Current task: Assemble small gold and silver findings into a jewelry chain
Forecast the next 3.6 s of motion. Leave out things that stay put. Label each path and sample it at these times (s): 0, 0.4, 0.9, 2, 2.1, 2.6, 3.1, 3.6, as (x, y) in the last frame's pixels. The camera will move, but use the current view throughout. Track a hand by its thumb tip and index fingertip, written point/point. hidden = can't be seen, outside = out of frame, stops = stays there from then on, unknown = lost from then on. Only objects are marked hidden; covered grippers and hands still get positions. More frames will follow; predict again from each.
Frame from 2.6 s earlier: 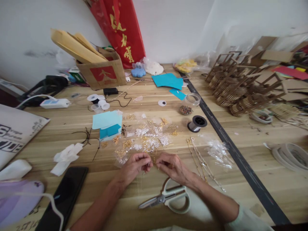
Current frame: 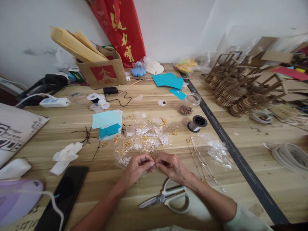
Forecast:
left hand: (157, 163)/(154, 166) (156, 164)/(152, 167) (158, 167)/(153, 170) (157, 164)/(154, 167) (157, 164)/(154, 167) (156, 168)/(153, 171) (152, 169)/(153, 172) (152, 167)/(150, 172)
right hand: (157, 165)/(156, 169) (157, 166)/(154, 165) (156, 165)/(151, 167) (158, 160)/(158, 163) (158, 160)/(158, 162) (156, 163)/(157, 165) (154, 168)/(151, 168) (155, 171)/(149, 172)

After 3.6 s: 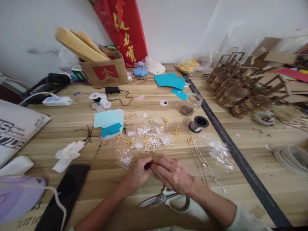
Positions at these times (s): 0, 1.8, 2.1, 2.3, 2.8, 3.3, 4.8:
small gold ring clasp: hidden (160, 177) (159, 178) (159, 176) (160, 171) (160, 166) (161, 161)
left hand: (153, 167)/(151, 171) (155, 166)/(154, 170) (153, 164)/(152, 167) (152, 163)/(152, 164) (150, 157)/(149, 159) (148, 154)/(146, 156) (147, 156)/(147, 158)
right hand: (156, 171)/(151, 171) (161, 171)/(160, 173) (161, 176)/(160, 179) (161, 178)/(159, 179) (161, 176)/(160, 176) (160, 168)/(161, 166) (162, 165)/(162, 159)

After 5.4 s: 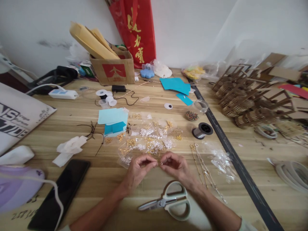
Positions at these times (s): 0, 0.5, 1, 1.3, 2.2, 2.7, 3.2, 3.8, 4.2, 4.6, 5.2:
small gold ring clasp: (161, 164) (160, 165) (159, 165) (159, 165) (159, 164) (159, 164) (160, 167) (159, 169) (157, 171) stops
right hand: (161, 167)/(162, 164) (160, 167)/(161, 165) (160, 165)/(161, 170) (161, 165)/(159, 169) (162, 167)/(159, 169) (162, 166)/(159, 169) (163, 166)/(158, 168) (161, 168)/(158, 172) (161, 167)/(160, 171) (161, 167)/(161, 170) (160, 170)/(157, 171)

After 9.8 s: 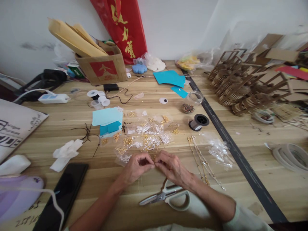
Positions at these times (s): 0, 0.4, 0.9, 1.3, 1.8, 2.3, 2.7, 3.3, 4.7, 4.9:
left hand: (154, 166)/(152, 168) (155, 166)/(153, 167) (157, 165)/(152, 165) (156, 162)/(151, 164) (155, 163)/(150, 163) (154, 165)/(149, 164) (152, 164)/(147, 163) (153, 163)/(148, 163) stops

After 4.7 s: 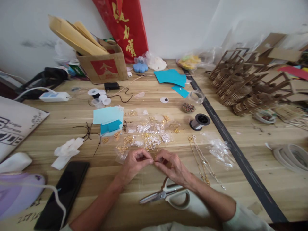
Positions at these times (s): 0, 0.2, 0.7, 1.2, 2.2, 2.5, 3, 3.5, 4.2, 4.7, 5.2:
left hand: (155, 162)/(150, 162) (156, 163)/(151, 163) (156, 163)/(151, 163) (157, 165)/(152, 164) (155, 162)/(150, 162) (155, 163)/(150, 162) (155, 162)/(150, 162) (156, 164)/(152, 164) (155, 162)/(157, 167) stops

